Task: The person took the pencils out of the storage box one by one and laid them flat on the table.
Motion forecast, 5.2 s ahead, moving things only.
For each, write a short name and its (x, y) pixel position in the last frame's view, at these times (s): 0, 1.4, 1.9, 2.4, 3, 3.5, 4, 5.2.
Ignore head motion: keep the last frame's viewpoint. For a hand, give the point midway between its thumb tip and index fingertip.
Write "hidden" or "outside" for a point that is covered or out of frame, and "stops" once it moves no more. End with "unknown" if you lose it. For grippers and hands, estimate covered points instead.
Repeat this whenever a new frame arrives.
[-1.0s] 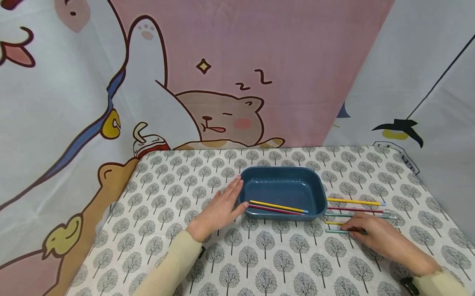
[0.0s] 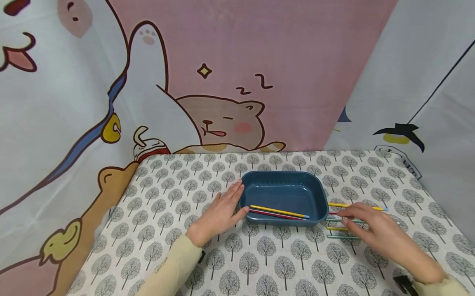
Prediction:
yellow pencil with blue eraser: (280, 211) (280, 211) (280, 211) (279, 211) (278, 211) (279, 212) (280, 210) (285, 198)
right hand: (345, 220) (274, 204) (274, 210) (275, 212) (277, 213) (278, 213) (278, 211) (283, 200)

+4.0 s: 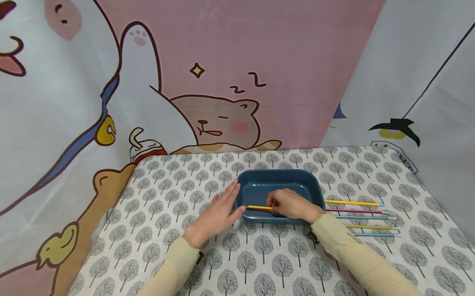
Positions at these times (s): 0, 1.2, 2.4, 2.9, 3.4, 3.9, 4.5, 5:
yellow pencil with blue eraser: (277, 209) (281, 197) (300, 196) (312, 197) (323, 200) (334, 205) (344, 215) (352, 223)
right hand: (275, 210) (280, 199) (300, 198) (312, 199) (326, 203) (336, 209) (348, 218) (355, 226)

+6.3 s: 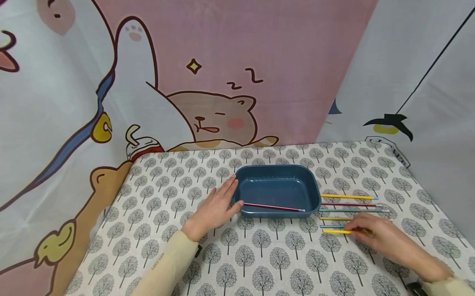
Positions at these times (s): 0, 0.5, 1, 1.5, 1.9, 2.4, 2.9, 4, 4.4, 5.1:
right hand: (353, 235) (353, 236) (353, 237) (353, 238) (353, 238) (350, 231) (327, 206) (264, 191) (261, 195) (263, 206)

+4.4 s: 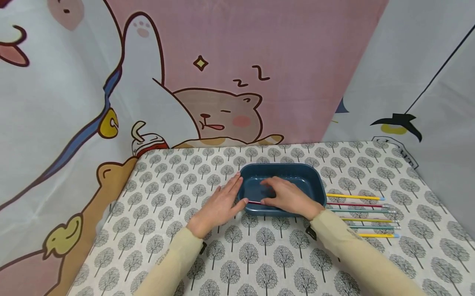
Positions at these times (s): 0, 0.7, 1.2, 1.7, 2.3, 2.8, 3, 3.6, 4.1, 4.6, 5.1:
red pencil: (278, 206) (277, 205) (276, 205) (276, 198) (282, 188) (289, 184) (296, 185) (319, 197) (333, 208) (343, 219) (352, 227)
right hand: (266, 193) (267, 204) (272, 205) (273, 197) (280, 188) (290, 186) (297, 186) (320, 199) (335, 210) (345, 221) (352, 229)

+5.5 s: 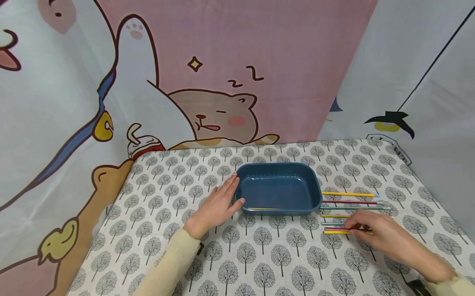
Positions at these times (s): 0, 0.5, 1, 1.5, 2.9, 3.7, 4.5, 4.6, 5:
red pencil: (352, 229) (354, 235) (353, 236) (354, 239) (370, 238) stops
right hand: (355, 232) (357, 237) (356, 239) (355, 241) (338, 219) (293, 191) (263, 188) (262, 189) (259, 196)

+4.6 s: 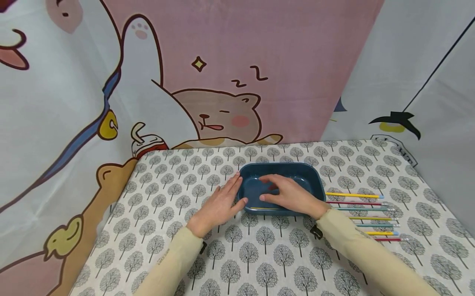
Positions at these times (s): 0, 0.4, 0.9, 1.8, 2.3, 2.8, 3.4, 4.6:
yellow pencil: (275, 210) (275, 210) (275, 210) (278, 207) (281, 202) (281, 202) (283, 200) (290, 188)
right hand: (265, 188) (262, 196) (263, 204) (266, 208) (268, 204) (276, 202) (280, 204) (288, 189)

